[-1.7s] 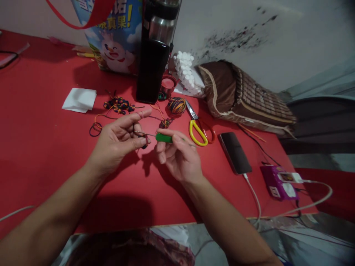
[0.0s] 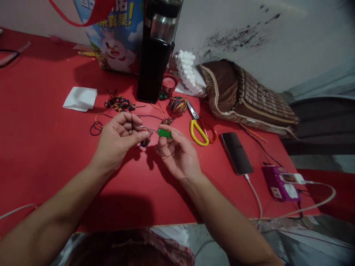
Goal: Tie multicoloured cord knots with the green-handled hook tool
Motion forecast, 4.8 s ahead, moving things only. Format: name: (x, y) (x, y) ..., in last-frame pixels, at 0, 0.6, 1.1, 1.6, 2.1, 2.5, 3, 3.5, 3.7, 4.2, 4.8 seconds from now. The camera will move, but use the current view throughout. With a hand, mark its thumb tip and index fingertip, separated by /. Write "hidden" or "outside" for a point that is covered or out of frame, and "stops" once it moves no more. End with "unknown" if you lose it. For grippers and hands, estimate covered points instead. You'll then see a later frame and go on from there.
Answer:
green-handled hook tool: (165, 134) (165, 134) (164, 139) (164, 141) (172, 142) (180, 146) (170, 134) (168, 132) (168, 132) (166, 133) (163, 134)
multicoloured knotted cord piece: (144, 141) (145, 142) (147, 141) (142, 144) (136, 145) (132, 151) (144, 142) (145, 140) (142, 141) (138, 141) (135, 144)
left hand: (152, 133)/(140, 124) (153, 133)/(140, 103) (154, 132)/(140, 105) (153, 134)/(146, 107) (148, 137)/(146, 108) (145, 145)/(155, 119) (154, 136)/(148, 105) (152, 134)/(144, 105) (150, 133)/(146, 108) (149, 134)/(146, 109) (146, 138)/(150, 113)
right hand: (170, 131)/(161, 126) (171, 130)/(162, 125) (164, 135)/(155, 127) (166, 144)/(156, 128) (176, 141)/(165, 132) (185, 145)/(171, 137) (177, 130)/(166, 127) (171, 128)/(165, 125) (172, 129)/(165, 124) (171, 130)/(162, 125) (169, 131)/(161, 127)

